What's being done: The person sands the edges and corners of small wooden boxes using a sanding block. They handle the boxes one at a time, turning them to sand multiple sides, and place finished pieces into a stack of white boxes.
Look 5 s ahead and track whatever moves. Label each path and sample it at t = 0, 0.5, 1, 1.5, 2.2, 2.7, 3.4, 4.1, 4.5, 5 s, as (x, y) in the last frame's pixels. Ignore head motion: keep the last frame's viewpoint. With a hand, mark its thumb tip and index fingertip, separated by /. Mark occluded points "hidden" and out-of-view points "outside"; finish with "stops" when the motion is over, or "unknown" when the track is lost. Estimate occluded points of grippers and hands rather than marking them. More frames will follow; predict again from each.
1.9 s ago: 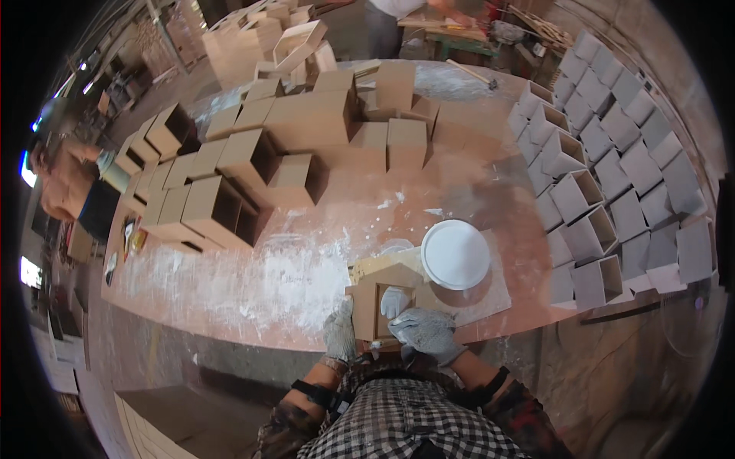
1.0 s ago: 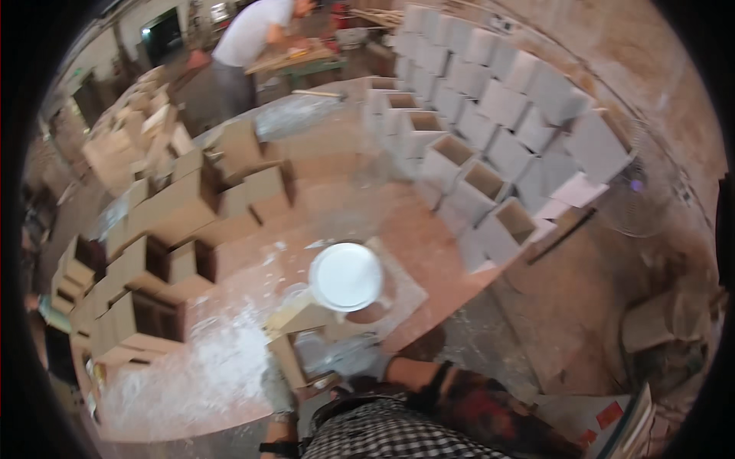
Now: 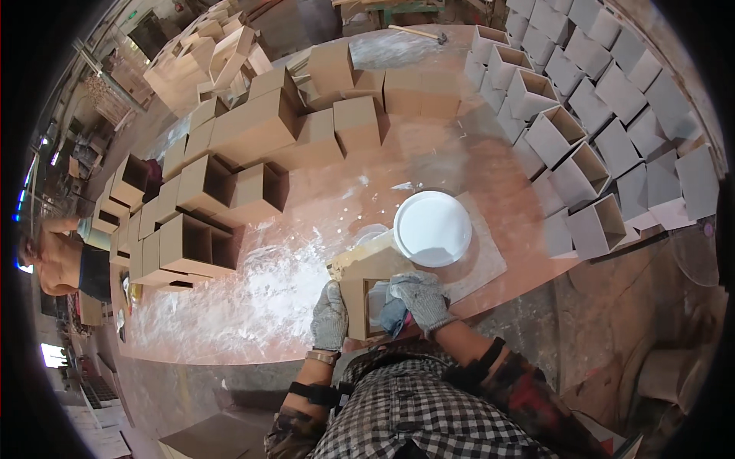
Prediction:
small brown wooden box with gray base: (367, 308) (362, 305) (372, 303) (375, 305) (373, 299) (371, 302) (375, 303) (385, 301) stops
blue-gray sanding cloth pad: (394, 314) (379, 313) (406, 321) (380, 334) (395, 324) (388, 332) (402, 290) (410, 307) (432, 321) (419, 298)
right hand: (396, 297)/(395, 288) (378, 308)/(367, 297) (402, 321)/(386, 310) (387, 343)/(373, 334) (400, 340)/(388, 326) (387, 347)/(385, 335) (409, 314)/(406, 303) (416, 320)/(415, 310) (427, 322)/(422, 315) (422, 304)/(418, 293)

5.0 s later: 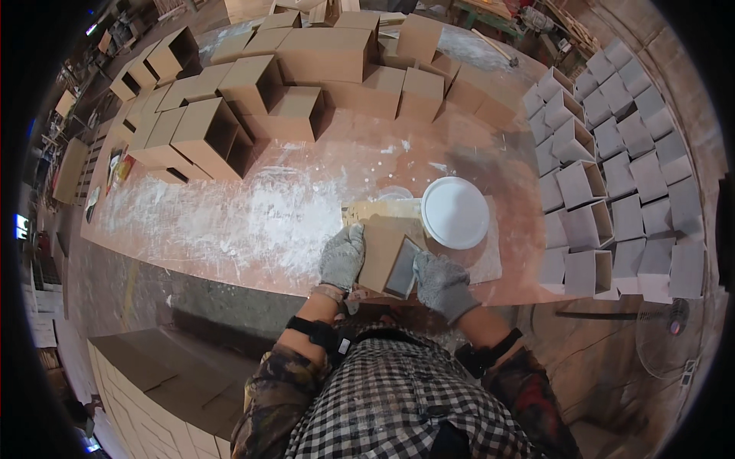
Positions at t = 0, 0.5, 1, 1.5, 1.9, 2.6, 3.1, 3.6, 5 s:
blue-gray sanding cloth pad: (421, 271) (418, 309) (415, 285) (415, 278) (415, 282) (414, 299) (425, 260) (409, 300) (431, 290)
left hand: (360, 225)/(359, 233) (356, 223)/(355, 231) (353, 222)/(352, 232) (353, 225)/(353, 234) (356, 226)/(356, 237) (359, 222)/(356, 232) (357, 221)/(355, 234) (359, 220)/(357, 233) (344, 240)/(346, 248)
right hand: (423, 277)/(422, 265) (421, 296)/(417, 289) (419, 270)/(424, 259) (414, 269)/(419, 257) (413, 275)/(417, 265) (418, 306)/(412, 299) (432, 281)/(427, 268) (411, 317)/(412, 304) (440, 276)/(444, 265)

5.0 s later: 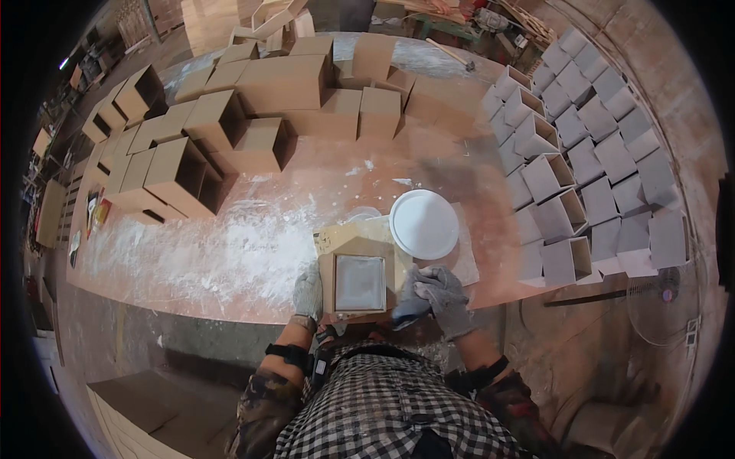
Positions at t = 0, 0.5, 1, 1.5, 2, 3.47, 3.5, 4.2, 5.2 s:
blue-gray sanding cloth pad: (409, 303) (378, 289) (383, 317) (363, 292) (391, 298) (349, 305) (351, 305) (395, 311) (388, 278)
left hand: (318, 266)/(321, 273) (320, 258)/(329, 265) (326, 257)/(329, 263) (326, 258)/(328, 264) (325, 251)/(328, 259) (326, 259)/(330, 266) (324, 261)/(327, 267) (327, 264)/(324, 260) (322, 263)/(322, 262)
right hand: (415, 288)/(418, 277) (377, 270)/(380, 256) (382, 307)/(375, 299) (363, 281)/(361, 269) (388, 286)/(381, 270) (344, 323)/(337, 308) (347, 328)/(341, 312) (392, 326)/(386, 306) (385, 296)/(379, 282)

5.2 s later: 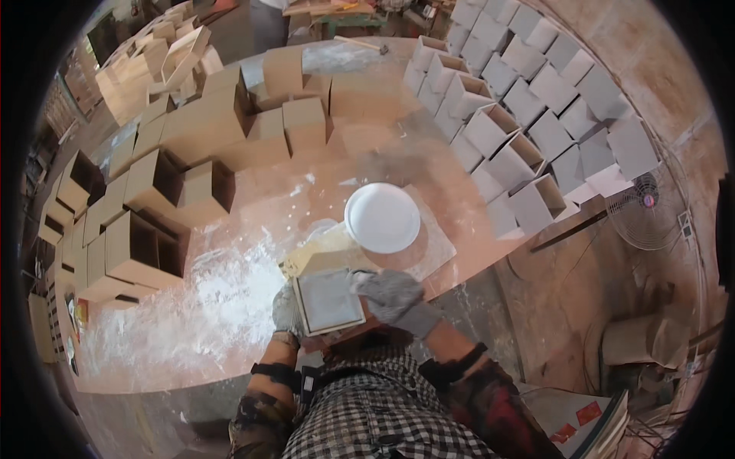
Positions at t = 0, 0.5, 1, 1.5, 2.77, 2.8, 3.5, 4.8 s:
small brown wooden box with gray base: (328, 301) (334, 299) (324, 304) (329, 304) (326, 286) (326, 284) (317, 287) (337, 302)
blue-gray sanding cloth pad: (364, 283) (366, 283) (366, 311) (385, 319) (381, 267) (379, 266) (352, 304) (362, 295)
left hand: (298, 291)/(298, 290) (293, 281)/(306, 283) (293, 291)/(295, 290) (297, 293)/(296, 295) (280, 297)/(302, 283) (280, 297)/(301, 283) (279, 297)/(301, 281) (288, 274)/(307, 286)
right hand: (367, 303)/(357, 291) (370, 294)/(356, 287) (377, 320)/(355, 317) (395, 327)/(381, 323) (389, 287)/(377, 268) (387, 289)/(376, 270) (362, 321)/(346, 306) (368, 272)/(361, 260)

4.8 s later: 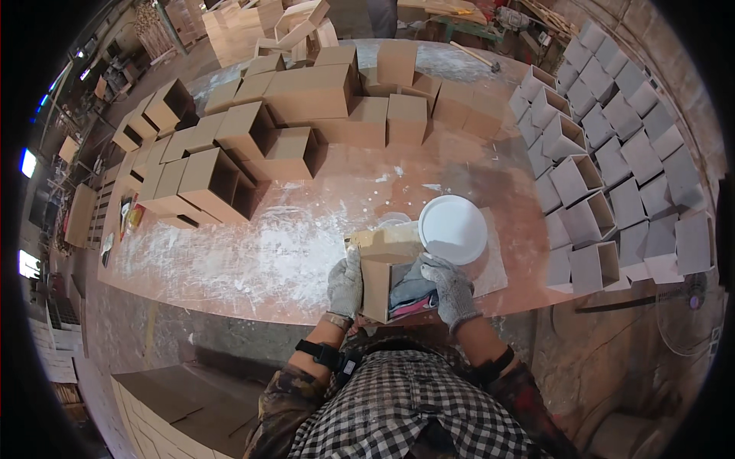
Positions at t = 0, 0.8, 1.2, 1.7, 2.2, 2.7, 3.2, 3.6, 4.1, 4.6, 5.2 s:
small brown wooden box with gray base: (387, 289) (389, 279) (379, 284) (386, 280) (382, 272) (362, 263) (353, 261) (355, 264) (384, 245) (379, 260) (379, 260)
blue-gray sanding cloth pad: (412, 291) (432, 306) (381, 276) (385, 275) (428, 311) (394, 294) (427, 273) (441, 295) (477, 304) (468, 277) (466, 279)
left hand: (354, 249)/(366, 266) (353, 243)/(359, 263) (353, 251)/(356, 262) (363, 246)/(362, 267) (337, 251)/(360, 256) (315, 251)/(341, 246) (310, 256)/(335, 246) (302, 240)/(326, 236) (377, 254)/(373, 266) (351, 291)/(341, 281) (461, 286)/(450, 244)
right hand: (425, 273)/(423, 260) (432, 299)/(427, 283) (385, 292)/(376, 279) (391, 300)/(376, 282) (431, 333)/(423, 313) (397, 319)/(387, 299) (425, 279)/(420, 259) (450, 289)/(454, 272) (491, 298)/(492, 278) (494, 271)/(486, 250) (479, 301)/(490, 241)

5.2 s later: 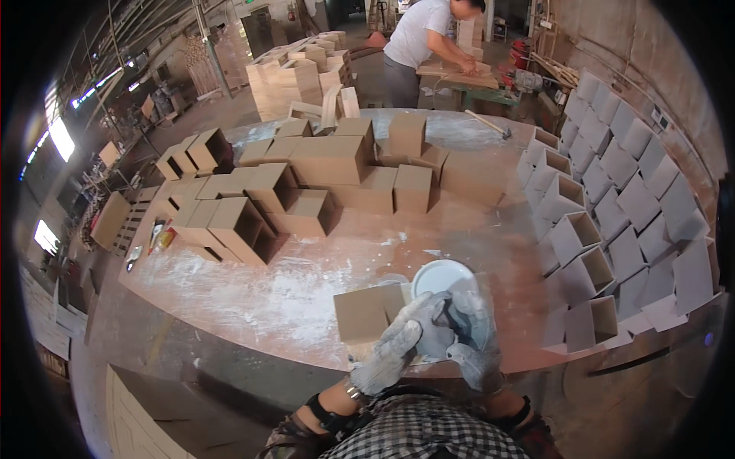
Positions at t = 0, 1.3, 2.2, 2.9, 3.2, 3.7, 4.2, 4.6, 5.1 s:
blue-gray sanding cloth pad: (436, 329) (412, 336) (467, 326) (475, 313) (481, 328) (468, 319) (469, 314) (472, 315) (456, 321)
left hand: (424, 333)/(427, 298) (379, 337)/(403, 328) (463, 344)/(460, 319) (453, 328)/(453, 290) (472, 354)/(485, 309) (477, 351)/(451, 300) (463, 326)/(464, 289) (466, 365)/(457, 305) (474, 359)/(461, 318)
right hand: (447, 351)/(463, 297) (431, 349)/(446, 318) (472, 334)/(476, 307) (476, 336)/(468, 303) (478, 337)/(469, 305) (463, 341)/(464, 306) (465, 336)/(453, 304) (463, 333)/(460, 306) (452, 344)/(448, 319)

